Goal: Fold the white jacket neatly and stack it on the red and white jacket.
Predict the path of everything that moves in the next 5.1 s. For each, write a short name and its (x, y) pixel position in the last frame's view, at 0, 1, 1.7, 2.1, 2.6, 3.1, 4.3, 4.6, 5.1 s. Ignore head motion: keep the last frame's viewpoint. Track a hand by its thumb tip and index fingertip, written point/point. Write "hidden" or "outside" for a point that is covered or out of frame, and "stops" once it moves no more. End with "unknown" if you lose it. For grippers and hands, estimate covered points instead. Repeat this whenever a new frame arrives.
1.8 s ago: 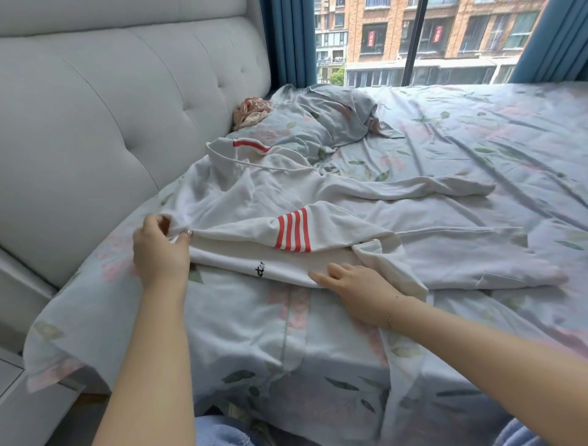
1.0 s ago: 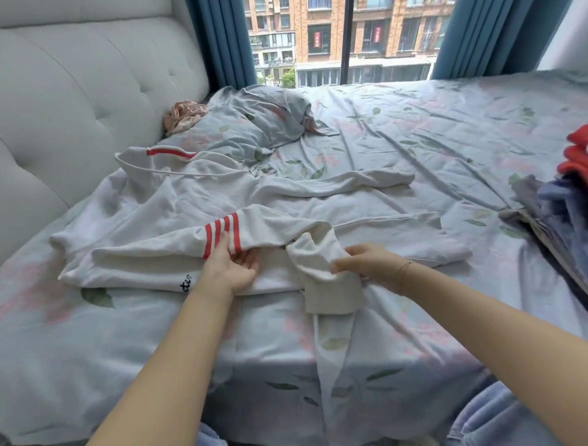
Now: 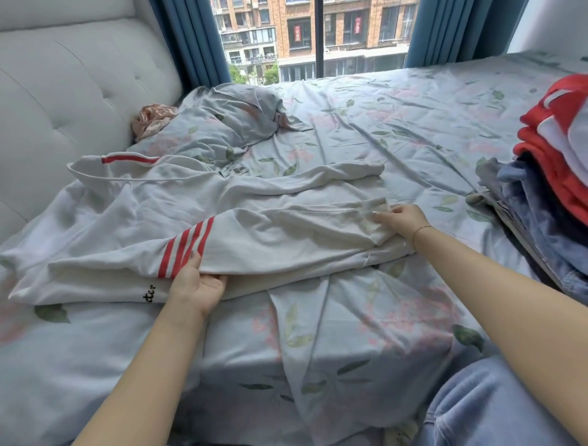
white zip jacket with red stripes: (207, 228) (212, 225) (211, 224) (218, 239) (229, 268) (239, 261) (234, 265) (239, 256) (231, 255)
left hand: (201, 245)/(217, 241) (250, 247)/(245, 228) (214, 283)/(247, 244) (194, 304)/(241, 256) (180, 329)/(198, 301) (56, 262)/(57, 273) (118, 292)/(118, 268) (153, 230)/(154, 199) (84, 191)/(66, 176)
right hand: (370, 213)/(383, 222) (395, 196)/(395, 203) (387, 224)/(397, 229) (443, 257)/(444, 259) (386, 279)/(375, 247) (239, 326)/(226, 287) (240, 324)/(227, 291) (242, 291)/(238, 256) (248, 285)/(237, 253)

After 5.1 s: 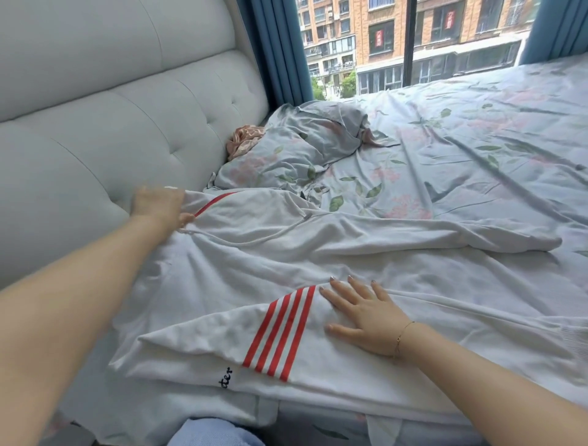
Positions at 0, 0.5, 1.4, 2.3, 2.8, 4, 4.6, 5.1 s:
white zip jacket with red stripes: (312, 285) (317, 286) (341, 283) (342, 321) (330, 304) (300, 292) (288, 294) (299, 298)
left hand: (190, 212)/(178, 199) (221, 248)/(212, 229) (358, 208)/(352, 199) (340, 310)/(340, 306) (416, 305)/(406, 273) (209, 248)/(206, 226) (182, 224)/(186, 211) (202, 246)/(193, 223)
right hand: (331, 325)/(319, 284) (327, 322)/(325, 288) (530, 216)/(514, 206) outside/(566, 314) (456, 289)/(450, 257) (271, 211)/(274, 198) (228, 265)/(231, 260) (274, 248)/(274, 237)

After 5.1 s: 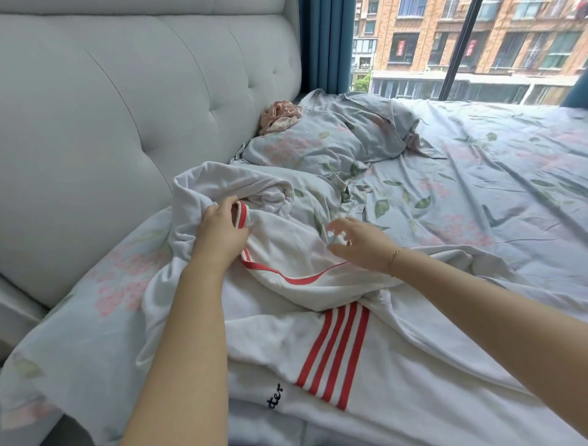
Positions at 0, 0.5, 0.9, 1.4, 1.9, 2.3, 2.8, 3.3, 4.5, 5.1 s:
white zip jacket with red stripes: (349, 308) (353, 305) (359, 313) (367, 324) (361, 319) (385, 329) (394, 341) (417, 364) (384, 330) (358, 324)
left hand: (246, 226)/(237, 198) (234, 211)/(233, 188) (337, 274)/(318, 274) (335, 245)/(314, 265) (356, 273)/(346, 285) (376, 249)/(335, 269) (384, 271)/(333, 275) (432, 358)/(402, 355) (428, 360)/(391, 297) (304, 258)/(275, 219)
right hand: (328, 246)/(326, 232) (354, 255)/(356, 248) (375, 305)/(391, 311) (428, 324)/(415, 321) (498, 270)/(494, 274) outside outside outside outside (508, 345)/(501, 310)

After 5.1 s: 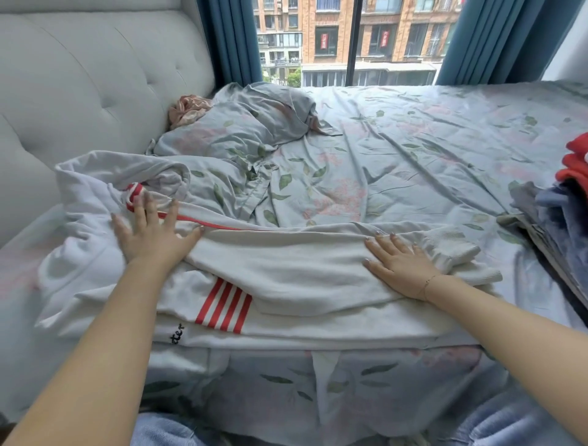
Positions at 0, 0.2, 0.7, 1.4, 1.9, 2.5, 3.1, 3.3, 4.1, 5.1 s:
white zip jacket with red stripes: (257, 271) (254, 274) (219, 273) (208, 270) (192, 265) (195, 265) (251, 285) (278, 289) (279, 283) (400, 257)
left hand: (203, 226)/(174, 197) (175, 221)/(167, 197) (55, 236)/(52, 231) (51, 225)/(84, 227) (61, 199)/(84, 199) outside/(25, 183) (121, 196)/(136, 212) (135, 241)/(138, 228) (125, 256)/(128, 263) (351, 261)/(349, 229)
right hand: (366, 262)/(366, 240) (332, 256)/(325, 236) (93, 185)/(110, 192) (50, 143)/(48, 140) (78, 144)/(47, 136) (17, 112)/(20, 121) (210, 183)/(207, 203) (195, 246)/(212, 217) (157, 336)/(169, 246) (464, 254)/(443, 247)

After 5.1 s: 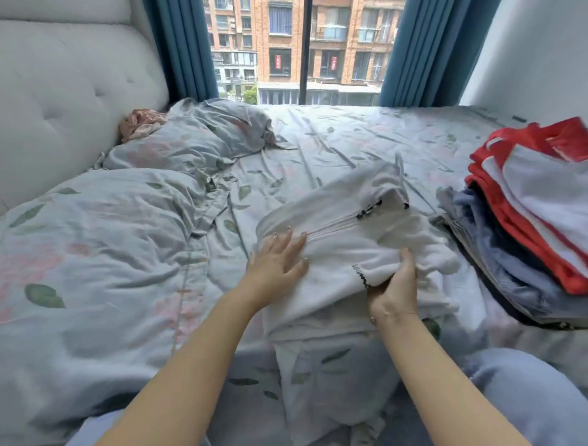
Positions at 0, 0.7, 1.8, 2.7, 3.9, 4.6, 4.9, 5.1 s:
white zip jacket with red stripes: (349, 253) (361, 273) (337, 215) (289, 271) (289, 265) (292, 261) (297, 260) (301, 263)
left hand: (308, 259)/(305, 231) (299, 266)/(301, 274) (258, 215)/(261, 203) (231, 225)/(222, 243) (227, 263)/(224, 276) (265, 237)/(277, 247) (267, 241)/(285, 249) (270, 244)/(279, 254)
right hand: (399, 245)/(384, 241) (396, 304)/(395, 304) (365, 205)/(350, 198) (311, 219)/(315, 233) (332, 239)/(334, 234) (301, 236)/(306, 240) (306, 238)/(313, 231) (314, 235)/(318, 234)

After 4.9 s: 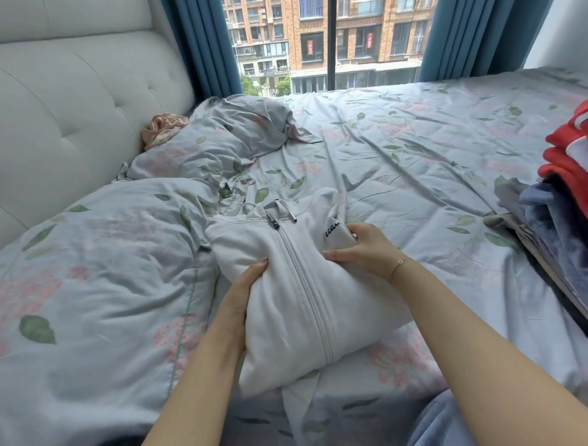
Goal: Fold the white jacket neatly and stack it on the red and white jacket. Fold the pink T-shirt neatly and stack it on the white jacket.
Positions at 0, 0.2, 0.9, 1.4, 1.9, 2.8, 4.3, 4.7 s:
white zip jacket with red stripes: (303, 290) (309, 293) outside outside outside outside hidden hidden
pink T-shirt: (164, 130) (164, 130) (164, 130) (164, 130) (164, 130) (164, 130) (150, 125) (137, 120)
left hand: (273, 261)/(294, 271) (275, 266)/(290, 275) (492, 101)/(457, 109) outside outside (333, 151)/(312, 90) (136, 205)/(130, 200) (134, 203)/(129, 200)
right hand: (321, 255)/(330, 246) (329, 252)/(336, 249) outside outside outside (408, 152)/(392, 89) (175, 144)/(175, 149) (173, 153)/(175, 160)

